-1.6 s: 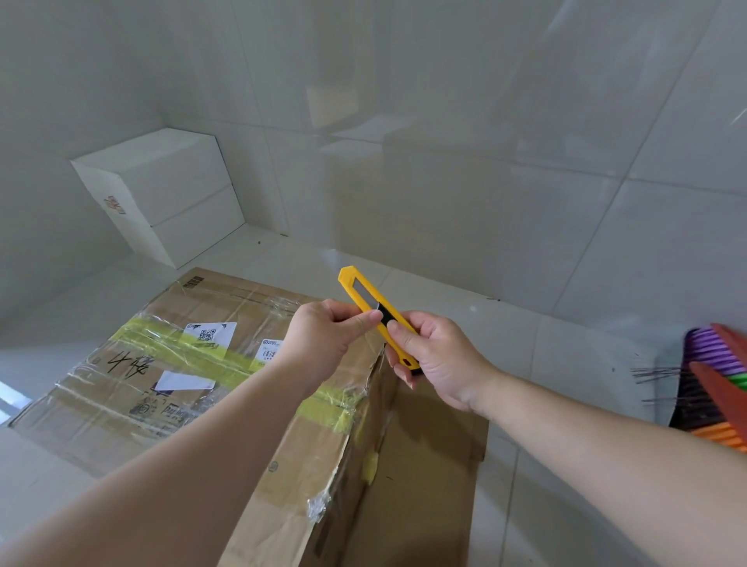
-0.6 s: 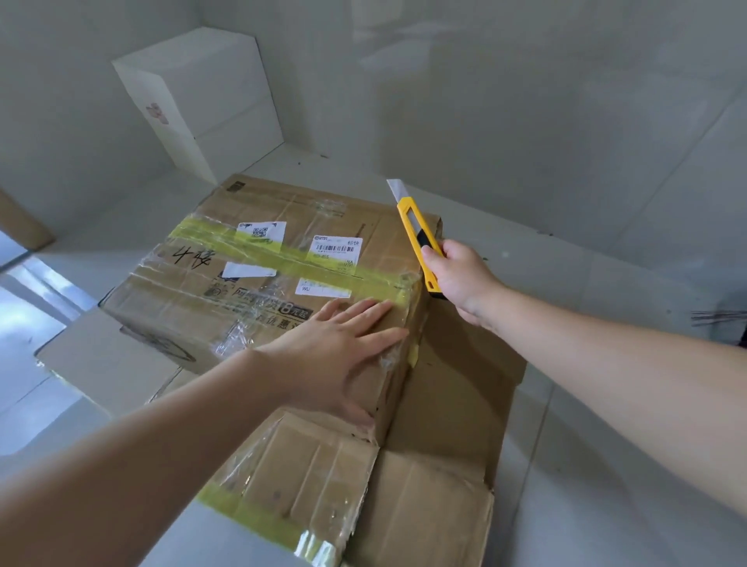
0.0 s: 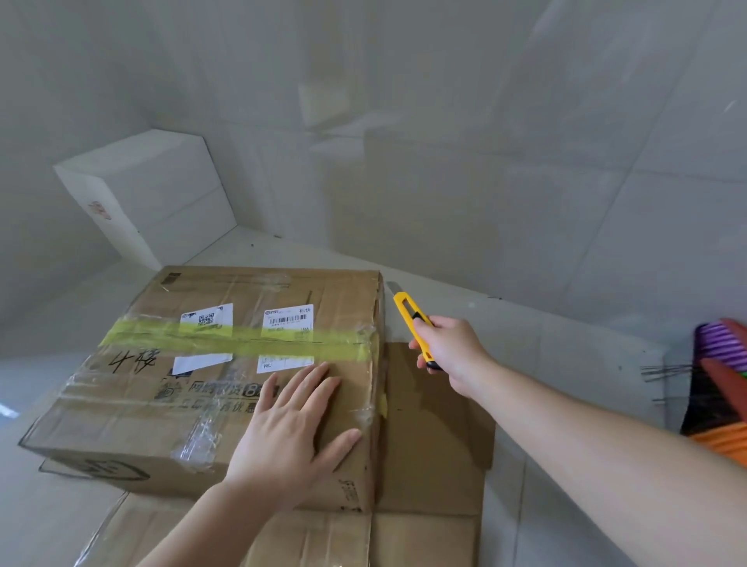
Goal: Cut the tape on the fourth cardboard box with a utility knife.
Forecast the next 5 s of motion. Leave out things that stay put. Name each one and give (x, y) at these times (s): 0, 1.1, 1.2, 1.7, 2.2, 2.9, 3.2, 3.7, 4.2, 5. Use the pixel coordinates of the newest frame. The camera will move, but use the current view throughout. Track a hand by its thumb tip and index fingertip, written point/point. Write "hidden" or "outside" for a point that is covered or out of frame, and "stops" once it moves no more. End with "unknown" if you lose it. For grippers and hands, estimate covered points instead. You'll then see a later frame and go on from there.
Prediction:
yellow utility knife: (418, 331) (417, 348) (418, 362) (417, 376) (411, 382) (420, 465) (433, 522) (391, 387) (337, 368) (341, 347)
brown cardboard box with yellow tape and white labels: (233, 362) (227, 366) (228, 366) (229, 365) (227, 366) (228, 370) (229, 370) (244, 371) (260, 361) (235, 361)
left hand: (358, 427)/(339, 374) (341, 415)/(335, 373) (341, 415)/(335, 373) (342, 414)/(335, 377) (338, 415)/(335, 373) (331, 413)/(334, 372) (330, 407)/(332, 367) (212, 401)/(217, 370) (106, 401)/(79, 377) (129, 334)/(111, 315)
right hand: (417, 318)/(410, 325) (412, 339)/(409, 351) (414, 351)/(410, 365) (414, 368)/(412, 387) (404, 371)/(401, 390) (410, 453)/(419, 489) (426, 512)/(444, 548) (384, 375)/(391, 401) (327, 356)/(343, 365) (345, 354)/(359, 348)

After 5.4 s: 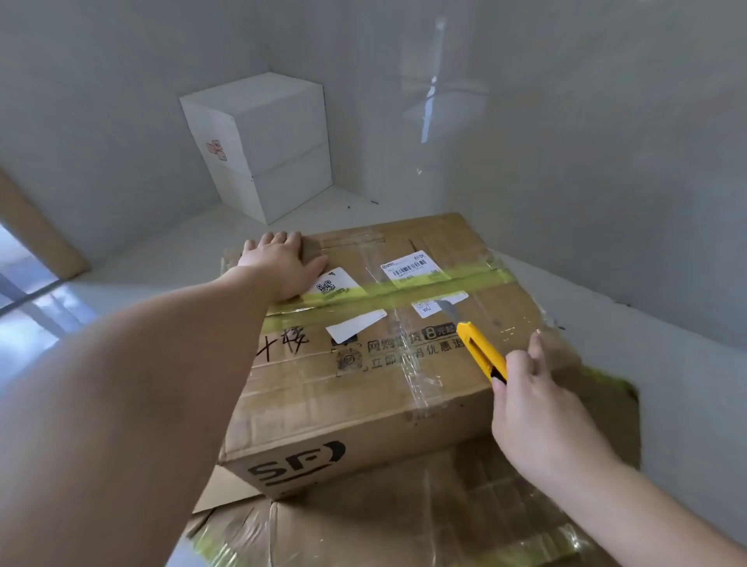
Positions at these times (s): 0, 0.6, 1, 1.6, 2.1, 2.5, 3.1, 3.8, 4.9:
yellow utility knife: (490, 360) (427, 273) (457, 349) (457, 284) (526, 310) (648, 394) (626, 419) (634, 428) (625, 482)
brown cardboard box with yellow tape and white labels: (379, 327) (343, 325) (357, 332) (390, 335) (423, 342) (463, 329) stops
left hand: (325, 257)/(297, 245) (262, 317)/(219, 296) (268, 342)/(228, 321) (360, 441)/(314, 368) (463, 459)/(405, 375) (507, 455)/(482, 388) (525, 446)/(506, 390) (501, 424)/(501, 378) (505, 421)/(498, 389)
right hand: (491, 380)/(512, 388) (458, 290)/(453, 264) (474, 372)/(472, 362) (476, 299)/(475, 289) (544, 324)/(542, 316) (642, 386)/(639, 395) (633, 401)/(617, 394) (629, 408)/(619, 398) (610, 453)/(585, 419)

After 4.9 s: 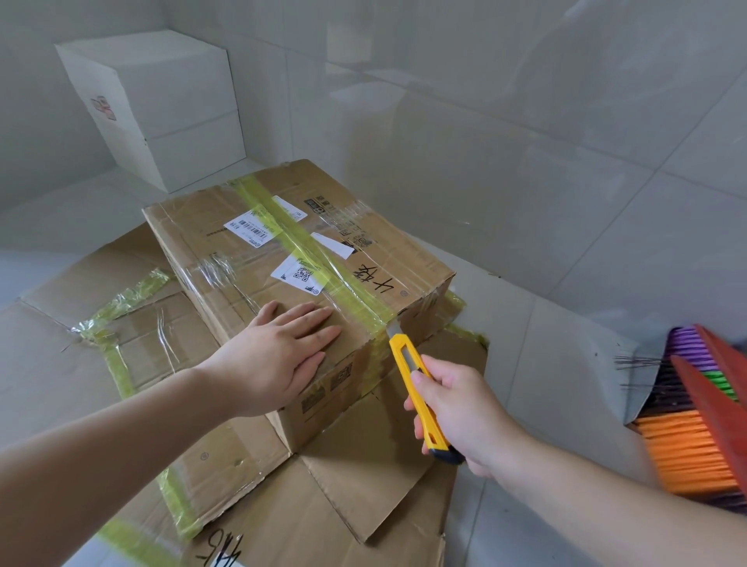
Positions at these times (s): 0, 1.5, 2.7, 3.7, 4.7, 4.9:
yellow utility knife: (423, 394) (395, 438) (407, 307) (390, 337) (269, 261) (266, 260)
brown cardboard box with yellow tape and white labels: (303, 271) (303, 274) (316, 293) (338, 350) (323, 339) (324, 338)
left hand: (323, 347)/(337, 329) (314, 336)/(328, 319) (352, 397)/(335, 401) (216, 286)/(173, 281) (206, 256)/(204, 253) (199, 252)/(203, 248)
right hand: (411, 371)/(404, 350) (376, 411)/(367, 405) (426, 330)/(409, 298) (412, 362)/(396, 333) (279, 268)/(260, 241) (276, 266)/(258, 240)

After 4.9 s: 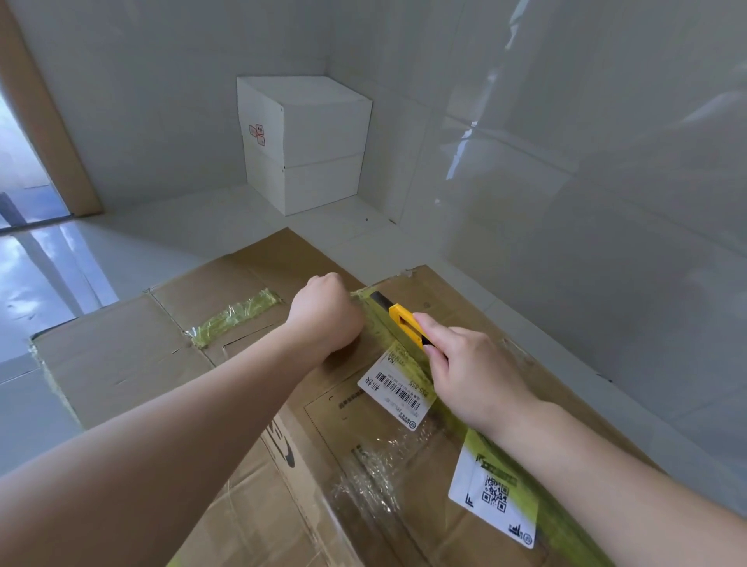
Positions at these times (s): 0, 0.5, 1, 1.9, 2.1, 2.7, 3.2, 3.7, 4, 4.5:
yellow utility knife: (414, 330) (402, 333) (378, 316) (391, 327) (392, 336) (387, 342) (408, 370) (414, 376) (421, 384) (436, 402)
brown cardboard box with yellow tape and white labels: (449, 427) (445, 430) (441, 439) (445, 430) (444, 433) (441, 436) (441, 446) stops
left hand: (341, 300)/(341, 295) (332, 298)/(343, 304) (332, 293)/(340, 306) (338, 287)/(339, 298) (339, 293)/(341, 301) (347, 313)/(350, 310) (349, 322)/(351, 312) (348, 343)/(380, 334) (347, 341)/(379, 339) (360, 350)/(387, 353)
right hand: (425, 339)/(409, 305) (417, 344)/(403, 310) (396, 331)/(380, 288) (408, 335)/(388, 297) (410, 353)/(389, 307) (418, 361)/(389, 310) (434, 383)/(402, 333) (440, 390)/(410, 340) (446, 399)/(416, 348) (466, 418)/(430, 363)

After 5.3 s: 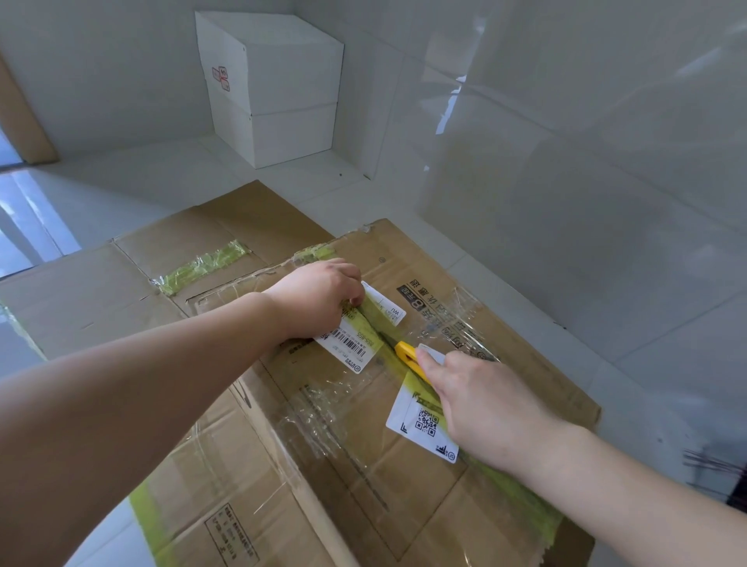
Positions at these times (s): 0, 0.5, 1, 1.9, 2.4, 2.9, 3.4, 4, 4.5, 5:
yellow utility knife: (413, 361) (423, 371) (437, 386) (471, 418) (511, 453) (545, 491) (565, 514) (606, 554) outside outside
brown cardboard box with yellow tape and white labels: (394, 374) (393, 375) (393, 376) (397, 379) (400, 386) (400, 389) (408, 383) (423, 394) (435, 398) (436, 398)
left hand: (327, 300)/(352, 304) (349, 322)/(369, 326) (360, 328)/(380, 333) (385, 352)/(403, 365) (412, 377)/(421, 383) (413, 392)/(437, 398) (448, 427)/(460, 432) (505, 468)/(501, 478) (522, 486)/(522, 498) (513, 488)/(519, 501)
right hand: (441, 379)/(409, 326) (449, 385)/(418, 331) (463, 400)/(431, 346) (495, 436)/(459, 377) (537, 471)/(491, 410) (572, 513)/(523, 439) (595, 541)/(540, 466) outside/(577, 498) outside/(607, 532) outside/(621, 566)

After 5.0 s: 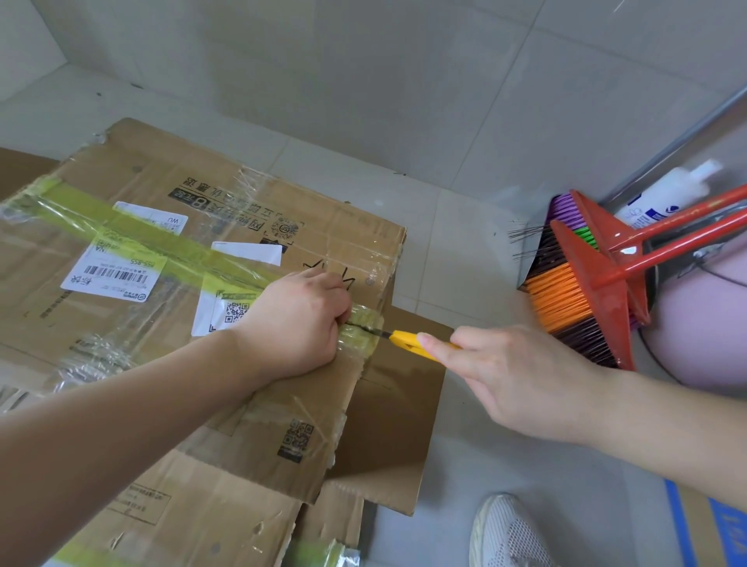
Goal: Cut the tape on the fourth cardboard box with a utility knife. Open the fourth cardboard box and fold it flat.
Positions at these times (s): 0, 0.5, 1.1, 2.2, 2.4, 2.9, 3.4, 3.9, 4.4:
yellow utility knife: (419, 346) (418, 344) (408, 301) (460, 201) (447, 205) (429, 203) (429, 201) (442, 206) (442, 206)
brown cardboard box with yellow tape and white labels: (187, 283) (188, 282) (176, 278) (188, 287) (202, 301) (202, 301) (202, 301) (202, 301) (215, 301)
left hand: (319, 324)/(333, 331) (320, 315)/(331, 319) (390, 301)/(377, 307) (407, 220)/(397, 198) (430, 196)/(410, 184) (427, 186)/(411, 154) (423, 191)/(413, 161) (316, 214)/(302, 223) (193, 265)/(215, 262)
right hand: (462, 368)/(413, 334) (458, 370)/(423, 336) (410, 312)/(443, 316) (472, 206)/(459, 192) (463, 209)/(451, 205) (444, 209)/(436, 209) (440, 208)/(436, 205) (354, 167)/(348, 164) (261, 277)/(250, 254)

